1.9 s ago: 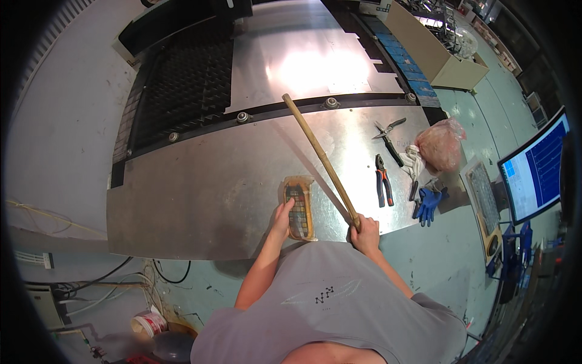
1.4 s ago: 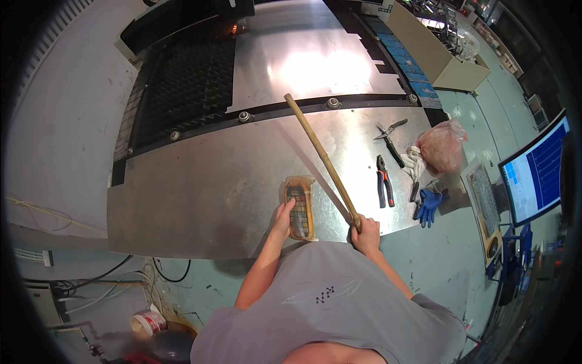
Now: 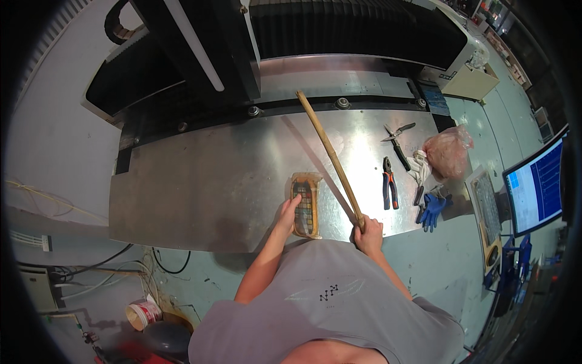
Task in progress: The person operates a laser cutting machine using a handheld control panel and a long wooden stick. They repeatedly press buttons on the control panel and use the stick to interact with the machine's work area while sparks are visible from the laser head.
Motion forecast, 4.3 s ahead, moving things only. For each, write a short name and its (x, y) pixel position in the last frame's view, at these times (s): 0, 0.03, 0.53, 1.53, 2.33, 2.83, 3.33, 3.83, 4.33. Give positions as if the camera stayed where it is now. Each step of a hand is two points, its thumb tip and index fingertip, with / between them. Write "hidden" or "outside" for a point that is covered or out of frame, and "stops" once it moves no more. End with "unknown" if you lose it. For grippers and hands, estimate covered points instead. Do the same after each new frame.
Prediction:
long bamboo stick: (334, 159) (334, 159) (334, 156) (334, 156) (345, 153) (332, 153) (332, 154) (363, 154) (376, 119)
yellow plastic-wrapped handheld control panel: (306, 206) (306, 205) (305, 203) (305, 204) (304, 204) (296, 201) (320, 205) (322, 208) (324, 212)
left hand: (298, 195)/(304, 194) (298, 195)/(304, 194) (298, 192)/(305, 191) (298, 193)/(304, 191) (297, 193)/(303, 192) (287, 186)/(293, 185) (317, 191)/(320, 191) (315, 198)/(316, 196) (317, 201)/(320, 200)
right hand: (358, 227)/(359, 216) (358, 227)/(359, 216) (357, 225)/(359, 213) (357, 225)/(359, 214) (358, 221)/(361, 213) (345, 219)/(348, 209) (349, 219)/(353, 209) (384, 218)/(383, 207) (381, 209)/(378, 211)

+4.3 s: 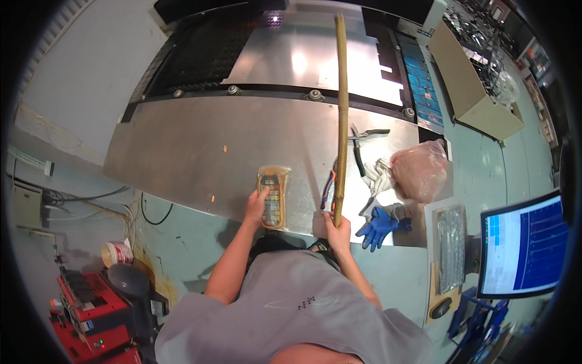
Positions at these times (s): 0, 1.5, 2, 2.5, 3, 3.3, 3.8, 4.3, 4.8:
long bamboo stick: (344, 120) (305, 108) (303, 108) (300, 108) (303, 108) (305, 107) stops
yellow plastic-wrapped handheld control panel: (272, 198) (252, 183) stops
left hand: (266, 186)/(272, 187) (247, 169)/(256, 173) stops
right hand: (325, 212)/(324, 214) (305, 183)/(310, 185) stops

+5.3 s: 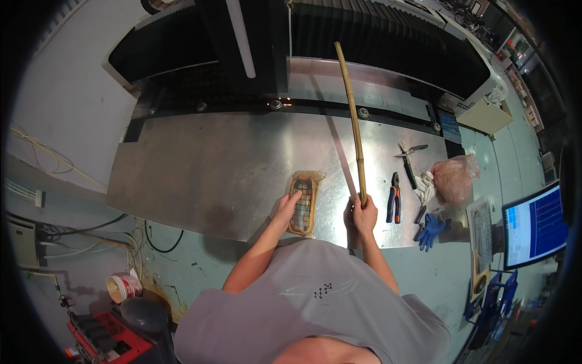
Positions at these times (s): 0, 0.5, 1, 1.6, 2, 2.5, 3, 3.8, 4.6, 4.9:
long bamboo stick: (356, 122) (382, 120) (395, 127) (395, 127) (394, 127) (393, 126) stops

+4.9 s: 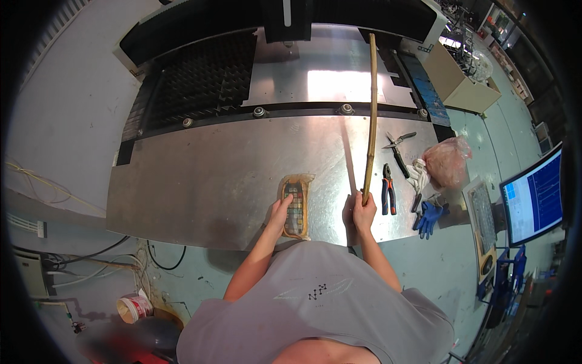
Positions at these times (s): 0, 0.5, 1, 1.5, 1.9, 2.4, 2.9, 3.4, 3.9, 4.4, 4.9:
long bamboo stick: (374, 118) (373, 118) (372, 119) (370, 119) (370, 119) (369, 118) (369, 119) (367, 118) (366, 119) stops

